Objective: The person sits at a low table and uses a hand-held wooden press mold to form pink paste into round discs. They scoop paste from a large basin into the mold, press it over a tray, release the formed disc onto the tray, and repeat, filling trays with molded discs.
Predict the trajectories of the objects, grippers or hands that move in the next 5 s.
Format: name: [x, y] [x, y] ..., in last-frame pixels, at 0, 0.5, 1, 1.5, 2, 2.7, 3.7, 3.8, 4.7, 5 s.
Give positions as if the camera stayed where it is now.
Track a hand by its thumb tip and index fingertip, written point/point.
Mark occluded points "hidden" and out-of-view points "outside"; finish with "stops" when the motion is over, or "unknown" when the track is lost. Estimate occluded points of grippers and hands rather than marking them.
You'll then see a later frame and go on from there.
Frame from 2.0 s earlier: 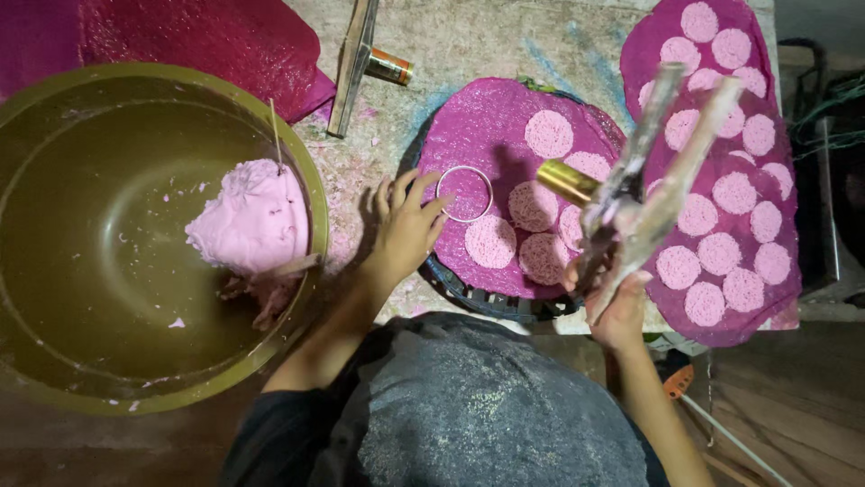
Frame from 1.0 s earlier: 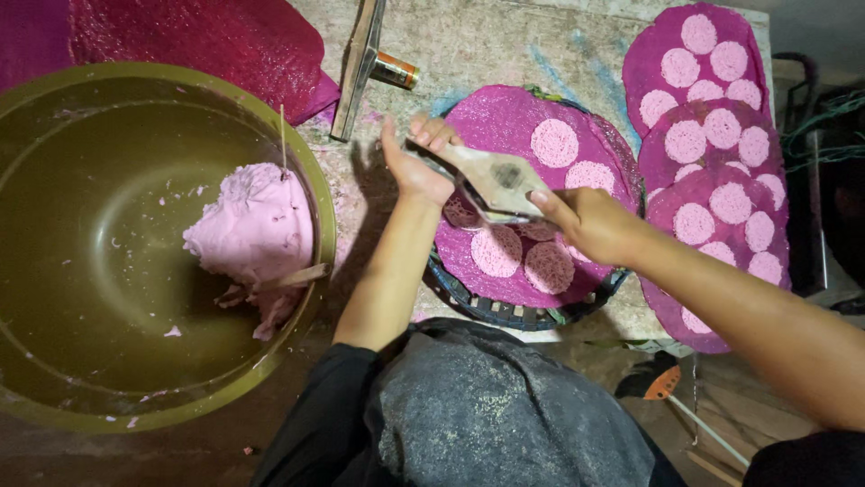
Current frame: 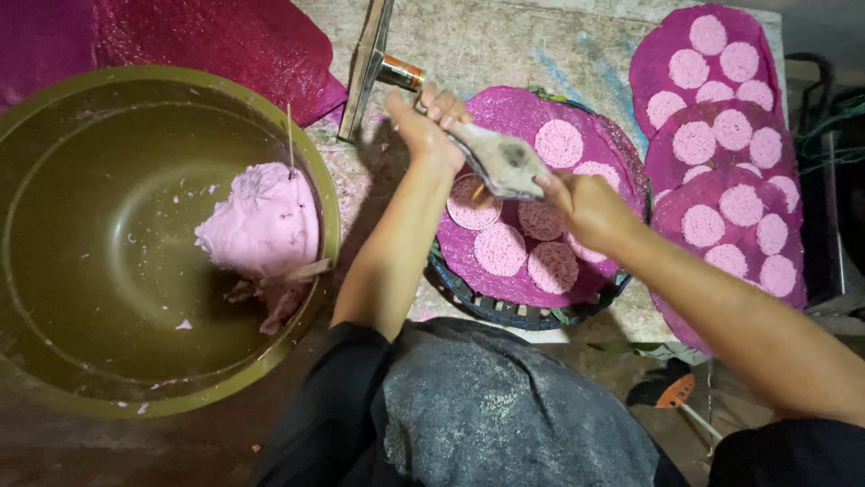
wooden press mold with brass cylinder: [503, 162] [523, 150] [594, 143] [686, 216] [593, 303] [295, 430] outside outside outside [47, 331]
small white ring: [473, 202] [473, 202] [477, 198] [501, 159] [510, 152] stops
flat wooden spatula: [293, 273] [293, 273] [293, 273] [293, 273] [293, 273] [293, 273] hidden hidden [215, 261] [170, 278]
left hand: [390, 75]/[424, 101] [447, 136]/[470, 152] [474, 228]/[477, 145] [506, 196]/[518, 103] [588, 350]/[657, 276] [224, 446]/[233, 406] outside outside [30, 355]/outside [108, 334]/[67, 304]
right hand: [538, 177]/[542, 193] [569, 176]/[566, 200] [625, 195]/[590, 219] [696, 277]/[640, 272] [644, 372]/[667, 333] [470, 464]/[474, 404] [151, 234]/[153, 225] [157, 248]/[131, 242] [206, 270]/[199, 276] [162, 301]/[164, 289]

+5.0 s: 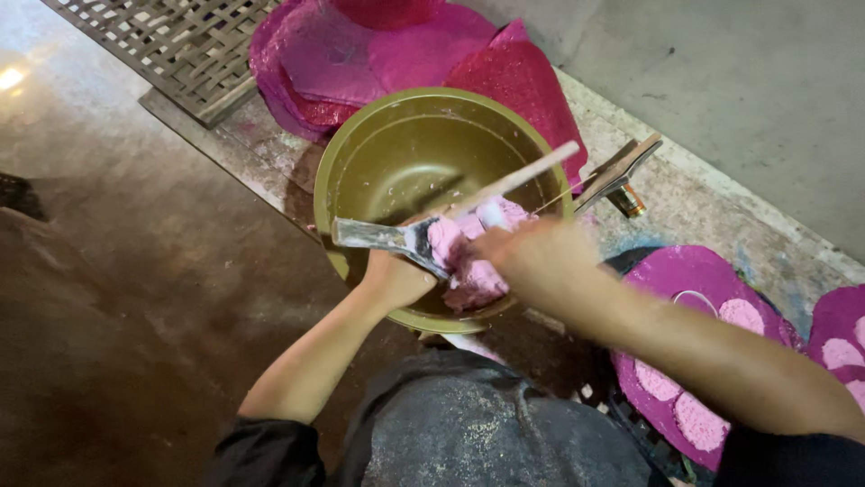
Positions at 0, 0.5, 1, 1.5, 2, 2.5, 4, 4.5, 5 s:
wooden press mold with brass cylinder: [430, 233] [402, 194] [417, 173] [444, 215] [429, 208] [433, 206] [436, 187] [584, 305] [711, 375]
flat wooden spatula: [492, 248] [452, 234] [469, 232] [474, 226] [479, 218] [485, 209] [534, 271] stops
left hand: [453, 256]/[453, 226] [408, 208]/[399, 182] [424, 195]/[411, 154] [455, 230]/[459, 191] [443, 222]/[453, 188] [442, 212]/[444, 188] [443, 229]/[448, 214] [564, 335]/[572, 303] [675, 407]/[678, 395]
right hand: [518, 256]/[511, 251] [472, 275]/[461, 222] [484, 255]/[475, 221] [505, 249]/[505, 243] [498, 239]/[491, 224] [559, 220]/[530, 194] [528, 228]/[525, 188] [679, 360]/[681, 296] outside/[720, 399]

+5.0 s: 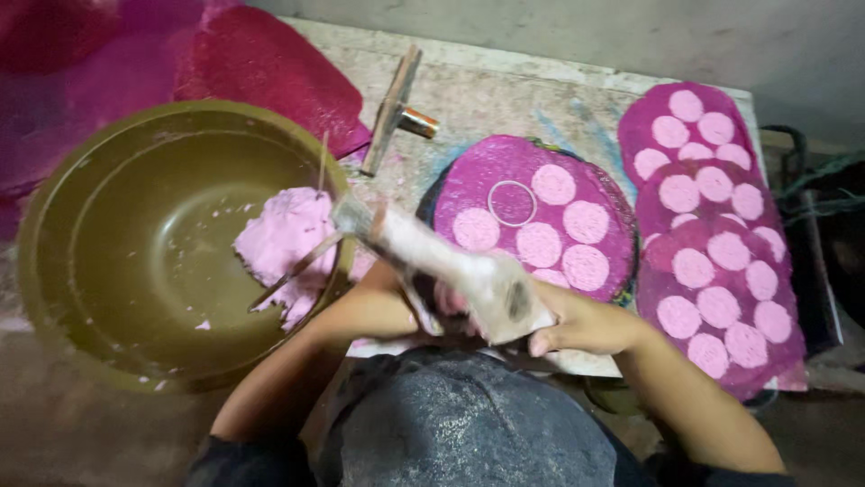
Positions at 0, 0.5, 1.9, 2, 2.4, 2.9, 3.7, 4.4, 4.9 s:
wooden press mold with brass cylinder: [466, 277] [686, 288] [511, 204] [514, 208] [525, 198] [530, 204] [575, 204] [651, 273] [630, 269]
small white ring: [511, 203] [511, 203] [511, 203] [511, 203] [511, 203] [511, 203] [511, 203] [510, 245] [456, 234]
left hand: [463, 317]/[469, 302] [470, 155]/[475, 148] [440, 135]/[450, 136] [444, 144]/[454, 143] [461, 122]/[473, 127] [463, 135]/[475, 141] [497, 235]/[495, 207] [496, 275]/[524, 215] [453, 265]/[459, 197]
right hand: [529, 355]/[476, 296] [656, 373]/[625, 321] [552, 227]/[557, 274] [555, 229]/[563, 286] [558, 219]/[553, 238] [563, 226]/[568, 264] [612, 259]/[579, 251] [666, 332]/[623, 307] [649, 325]/[606, 304]

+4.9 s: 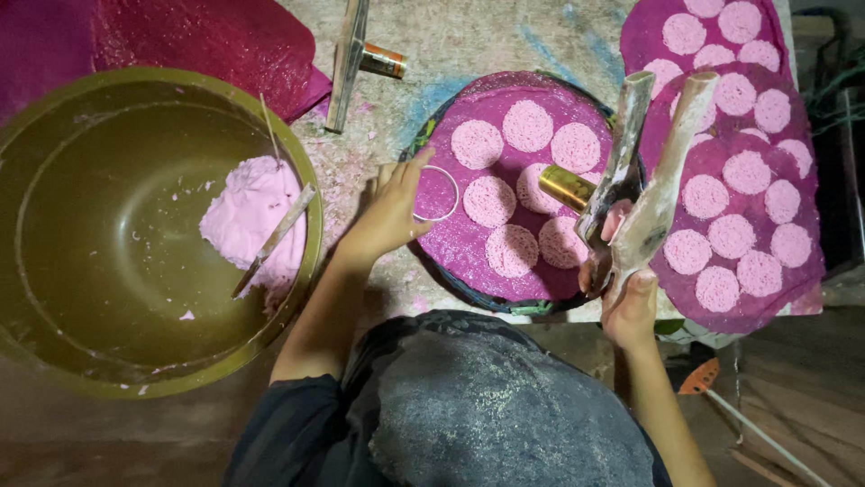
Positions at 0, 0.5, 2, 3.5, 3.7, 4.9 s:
wooden press mold with brass cylinder: [629, 216] [595, 202] [447, 143] [203, 342] [73, 310] [32, 326]
flat wooden spatula: [274, 241] [274, 241] [274, 241] [274, 241] [274, 247] [271, 288]
left hand: [433, 228]/[429, 150] [437, 226]/[429, 150] [309, 72]/[358, 100] [154, 372]/[182, 349] [115, 361]/[129, 342] [68, 314]/outside
right hand: [650, 280]/[603, 256] [624, 263]/[577, 242] [483, 153]/[497, 166] [296, 301]/[301, 260] [190, 203]/[112, 190] [297, 275]/[258, 281]

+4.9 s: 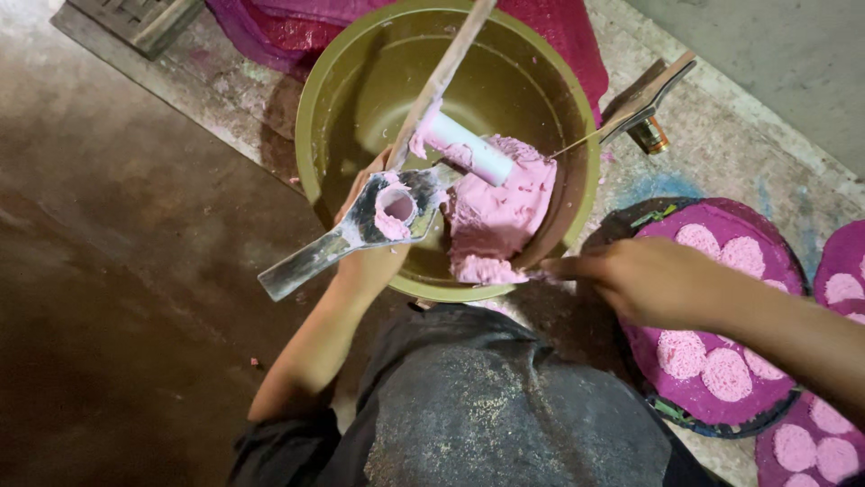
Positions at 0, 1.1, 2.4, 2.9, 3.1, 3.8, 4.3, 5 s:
wooden press mold with brass cylinder: [401, 189] [427, 168] [403, 110] [345, 87] [456, 145] [584, 349] [770, 357] [684, 256]
flat wooden spatula: [530, 275] [502, 203] [484, 191] [509, 177] [530, 207] stops
left hand: [424, 198]/[395, 147] [445, 200]/[454, 167] [434, 138]/[419, 94] [405, 145]/[404, 125] [483, 227]/[489, 207] [662, 393]/[688, 378] outside [735, 130]/[753, 160]
right hand: [614, 291]/[551, 267] [576, 233]/[563, 215] [514, 224]/[501, 189] [540, 211]/[533, 164] [591, 200]/[612, 132] [755, 427]/[766, 390] outside/[792, 414] [786, 302]/[736, 333]

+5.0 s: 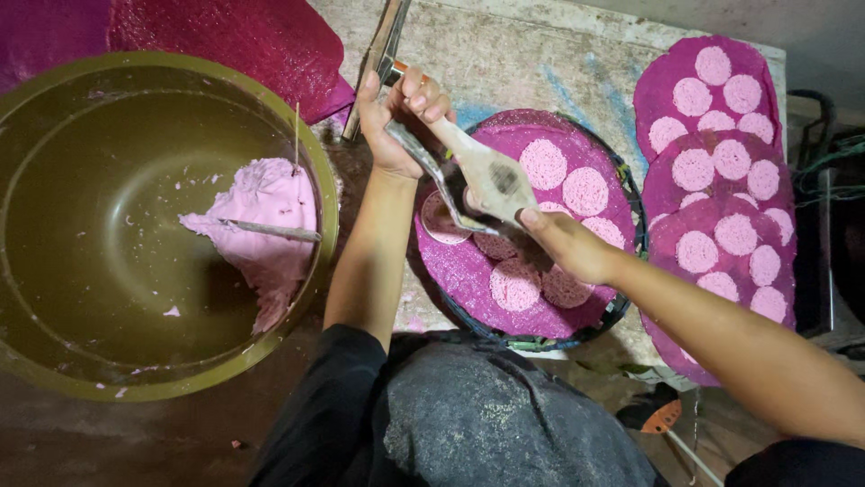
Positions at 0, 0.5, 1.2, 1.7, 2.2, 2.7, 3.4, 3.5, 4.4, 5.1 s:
wooden press mold with brass cylinder: [487, 183] [498, 178] [594, 207] [592, 203] [305, 69] [292, 102] stops
small white ring: [447, 216] [447, 216] [450, 218] [427, 227] [352, 290] [366, 274] hidden hidden hidden hidden
magenta mesh sheet with pink discs: [530, 225] [530, 225] [530, 225] [530, 225] [530, 225] [530, 225] [532, 236] [535, 237] [737, 102] [667, 106]
left hand: [370, 76]/[405, 98] [393, 73]/[453, 79] [455, 251]/[436, 175] [440, 262]/[388, 190] [365, 322]/[325, 255] [389, 289]/[384, 252] [431, 244]/[424, 244] [439, 240]/[434, 240] [694, 14]/[691, 7] [454, 196]/[441, 162]
right hand: [532, 209]/[526, 249] [548, 212]/[524, 241] [637, 286]/[571, 245] [606, 276]/[556, 247] [295, 120]/[324, 76] [538, 135]/[556, 120] [616, 218]/[630, 211] [623, 212]/[636, 213] outside [600, 275]/[641, 252]

